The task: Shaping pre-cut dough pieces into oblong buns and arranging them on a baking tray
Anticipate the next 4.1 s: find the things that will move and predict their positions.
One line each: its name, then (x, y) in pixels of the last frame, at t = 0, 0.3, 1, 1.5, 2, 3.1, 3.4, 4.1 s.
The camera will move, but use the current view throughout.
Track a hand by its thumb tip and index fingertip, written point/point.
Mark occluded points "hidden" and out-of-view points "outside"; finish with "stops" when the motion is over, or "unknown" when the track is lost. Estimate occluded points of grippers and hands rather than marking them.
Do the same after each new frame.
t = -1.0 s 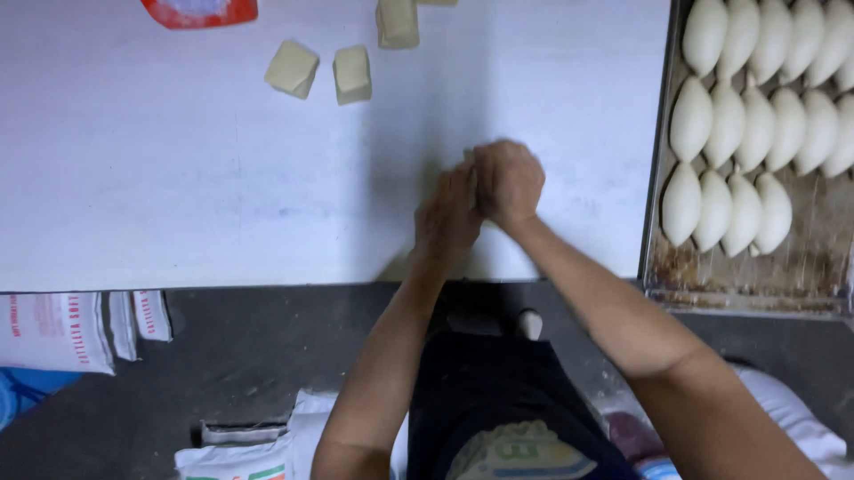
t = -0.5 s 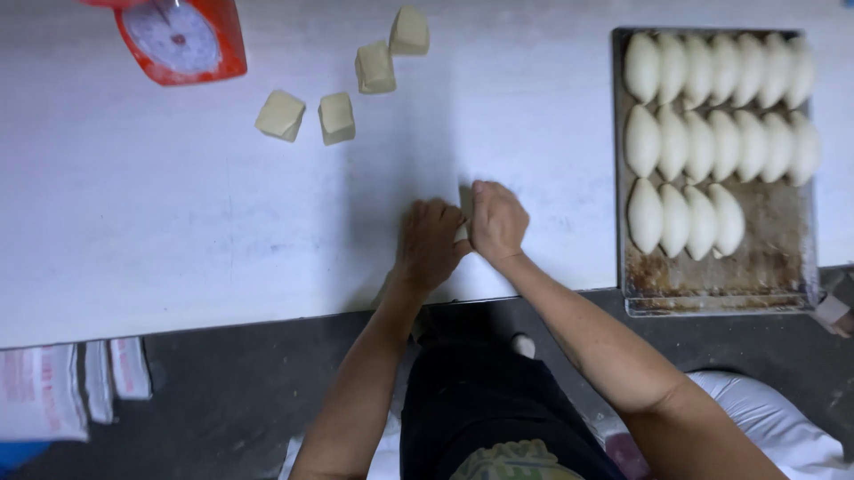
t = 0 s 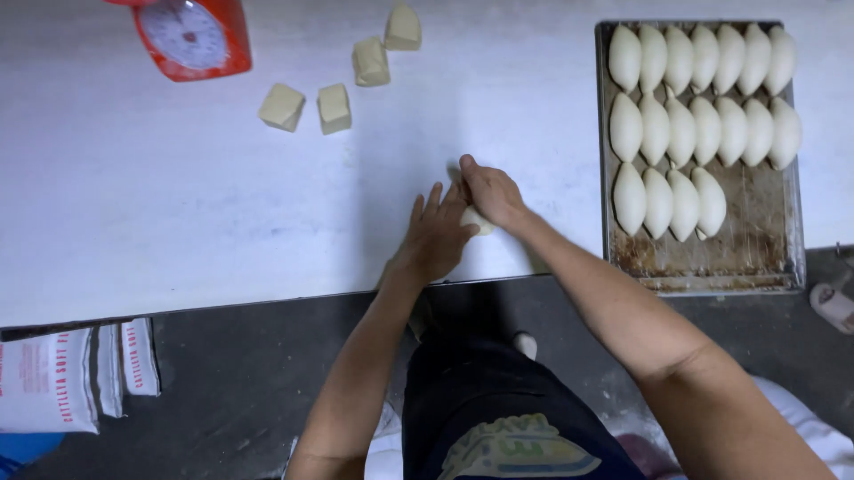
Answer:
pale oblong dough piece: (474, 217) hidden hidden hidden hidden hidden (482, 237) (776, 208)
left hand: (476, 228)/(463, 198) (469, 218)/(463, 183) (470, 227)/(463, 191) (468, 231)/(462, 195) (469, 261)/(458, 222) (493, 230)/(482, 222) (466, 200)/(468, 191) (473, 225)/(457, 214)
right hand: (460, 165)/(463, 201) (469, 174)/(471, 189) (464, 182)/(470, 195) (467, 188)/(473, 197) (462, 231)/(461, 203) (488, 227)/(483, 194) (499, 210)/(480, 190) (750, 229)/(764, 180)

